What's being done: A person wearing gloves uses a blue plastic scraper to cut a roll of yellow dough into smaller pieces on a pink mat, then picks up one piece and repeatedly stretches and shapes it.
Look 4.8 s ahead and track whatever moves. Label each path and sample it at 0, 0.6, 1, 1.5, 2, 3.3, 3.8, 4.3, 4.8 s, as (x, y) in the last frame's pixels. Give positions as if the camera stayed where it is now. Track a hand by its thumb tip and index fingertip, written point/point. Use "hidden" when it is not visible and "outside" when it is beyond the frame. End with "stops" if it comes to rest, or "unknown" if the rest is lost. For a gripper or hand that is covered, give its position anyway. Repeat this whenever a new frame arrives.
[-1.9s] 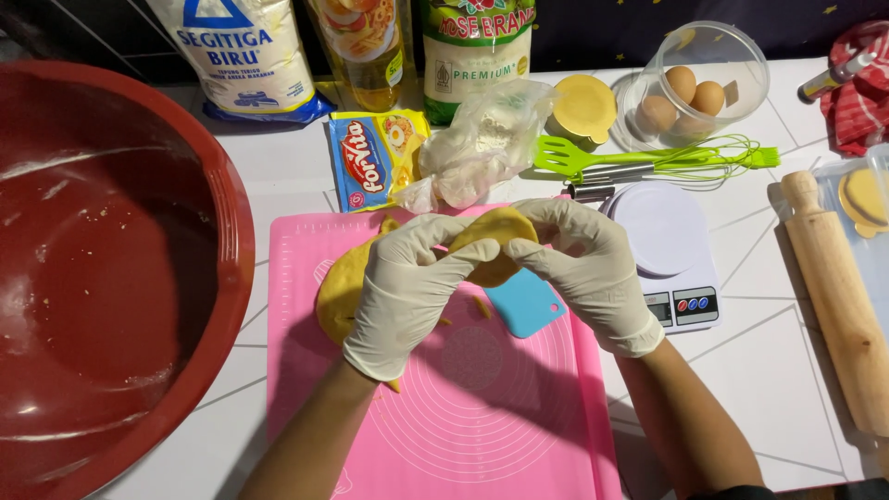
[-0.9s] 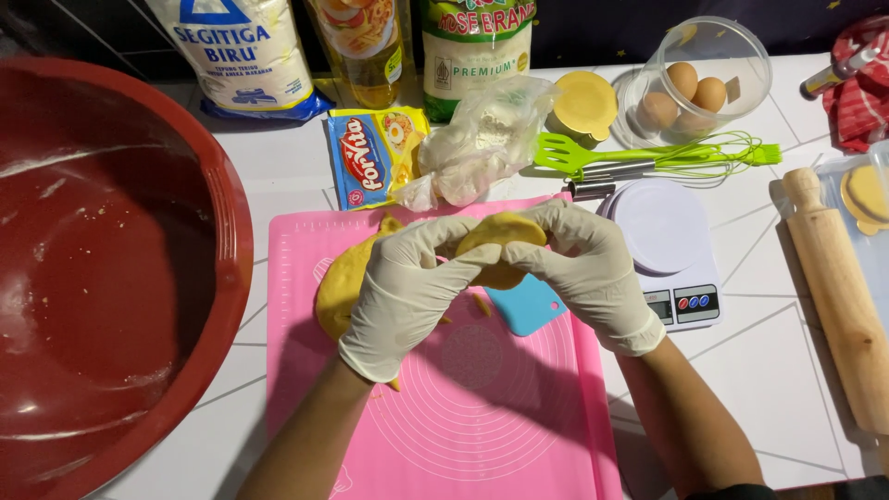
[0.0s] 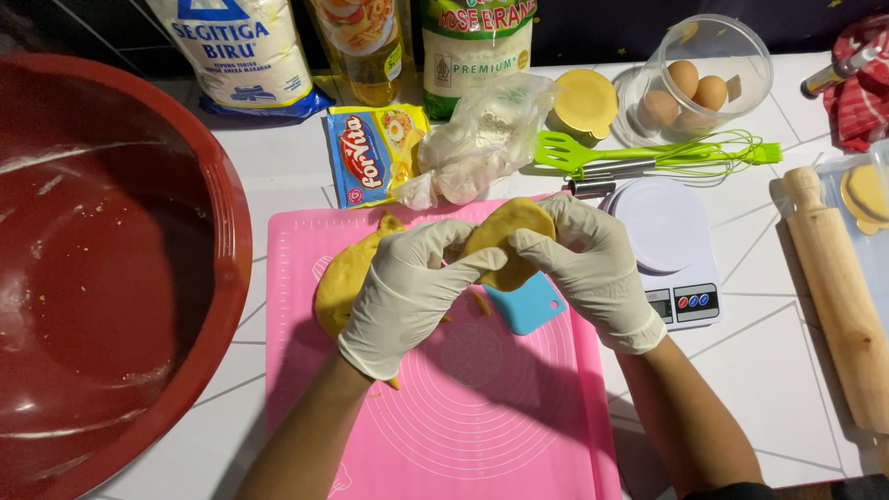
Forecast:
small flattened piece of yellow dough: (507, 239) (492, 226) (492, 228) (507, 249) (478, 282) (434, 267) (431, 253) (442, 261) (430, 248)
left hand: (497, 257)/(488, 243) (487, 244)/(473, 225) (490, 257)/(475, 248) (500, 270)/(488, 268) (441, 185)/(519, 195) (393, 188)/(473, 166) (368, 182)/(468, 164) (396, 183)/(477, 165) (366, 184)/(455, 146)
right hand: (499, 241)/(515, 235) (487, 254)/(500, 226) (500, 240)/(505, 235) (530, 220)/(531, 238) (490, 264)/(499, 242) (433, 366)/(424, 246) (434, 369)/(431, 239) (437, 351)/(424, 254) (452, 339)/(445, 271)

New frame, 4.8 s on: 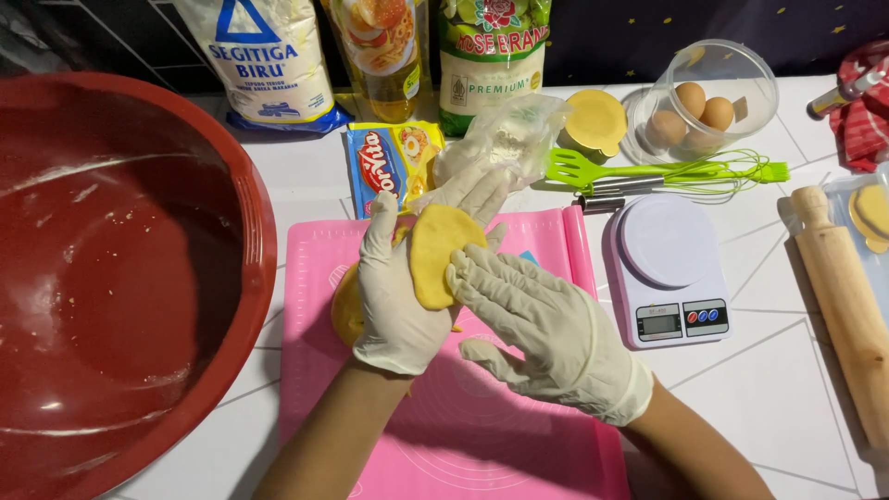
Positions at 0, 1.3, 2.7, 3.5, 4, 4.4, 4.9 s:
small flattened piece of yellow dough: (444, 256) (455, 264) (484, 231) (502, 271) (513, 265) (509, 276) (501, 270)
left hand: (386, 194)/(469, 160) (427, 197)/(473, 174) (460, 225)/(451, 191) (517, 262)/(508, 240) (500, 267)/(500, 256) (504, 255)/(502, 244) (504, 272)/(498, 254)
right hand: (463, 344)/(459, 278) (448, 384)/(439, 250) (505, 254)/(505, 204) (512, 245)/(513, 240) (518, 241)/(520, 229) (502, 258)/(504, 230) (512, 259)/(516, 241)

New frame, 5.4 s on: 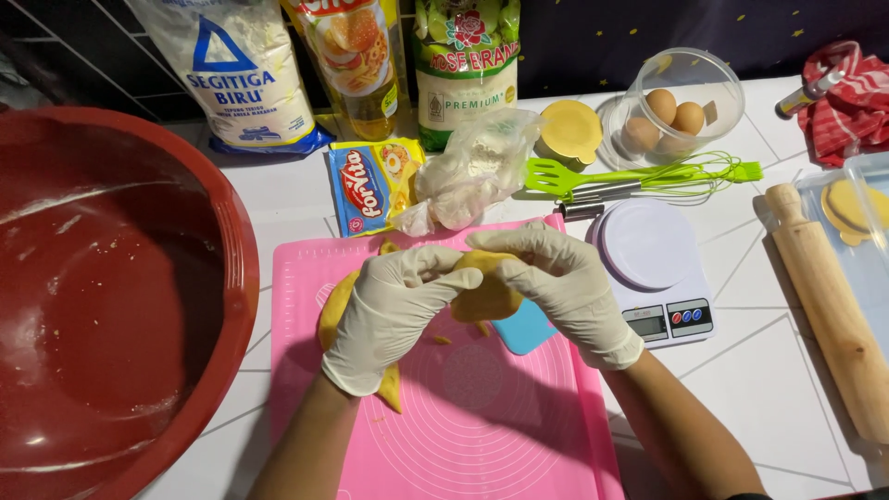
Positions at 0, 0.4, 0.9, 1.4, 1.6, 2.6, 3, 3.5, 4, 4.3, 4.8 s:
left hand: (485, 279)/(481, 267) (504, 293)/(497, 269) (492, 287)/(491, 273) (484, 287)/(478, 266) (495, 290)/(486, 268) (490, 287)/(485, 264) (502, 287)/(492, 264) (486, 289)/(488, 270) stops
right hand: (484, 263)/(480, 240) (481, 271)/(479, 254) (498, 251)/(501, 236) (488, 271)/(488, 254) (484, 279)/(487, 245) (486, 280)/(489, 257) (484, 263)/(483, 242) (483, 281)/(485, 255) (480, 274)/(477, 248) (500, 259)/(492, 266) (496, 267)/(499, 272)

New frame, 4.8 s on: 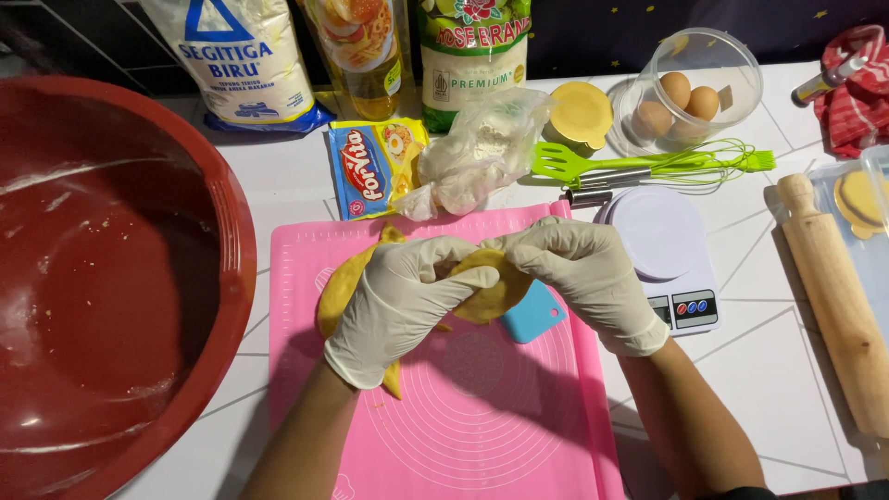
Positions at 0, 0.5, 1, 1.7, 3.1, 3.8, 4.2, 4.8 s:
small flattened piece of yellow dough: (490, 285) (494, 276) (496, 264) (501, 262) (496, 247) (436, 304) (460, 336) (433, 344)
left hand: (492, 274)/(489, 259) (491, 280)/(489, 268) (501, 273)/(498, 260) (496, 284)/(494, 270) (487, 244)/(481, 225) (374, 240)/(468, 207) (415, 282)/(494, 251) (383, 261)/(458, 240)
right hand: (504, 257)/(506, 262) (484, 275)/(485, 231) (490, 261)/(490, 242) (499, 246)/(500, 231) (495, 243)/(500, 214) (438, 439)/(434, 313) (432, 469)/(436, 333) (430, 481)/(423, 339)

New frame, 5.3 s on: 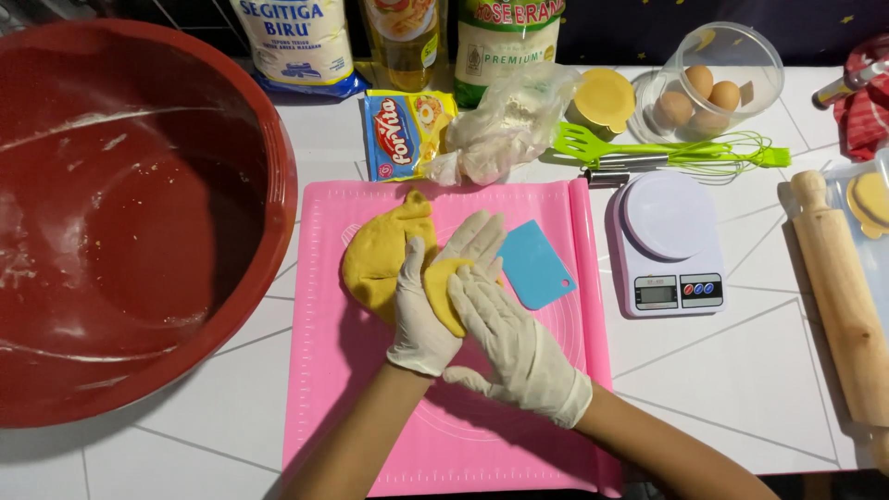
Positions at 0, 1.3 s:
small flattened piece of yellow dough: (453, 293) (451, 274)
left hand: (415, 239)/(482, 215) (399, 241)/(463, 239)
right hand: (441, 376)/(450, 286) (600, 136)/(613, 98)

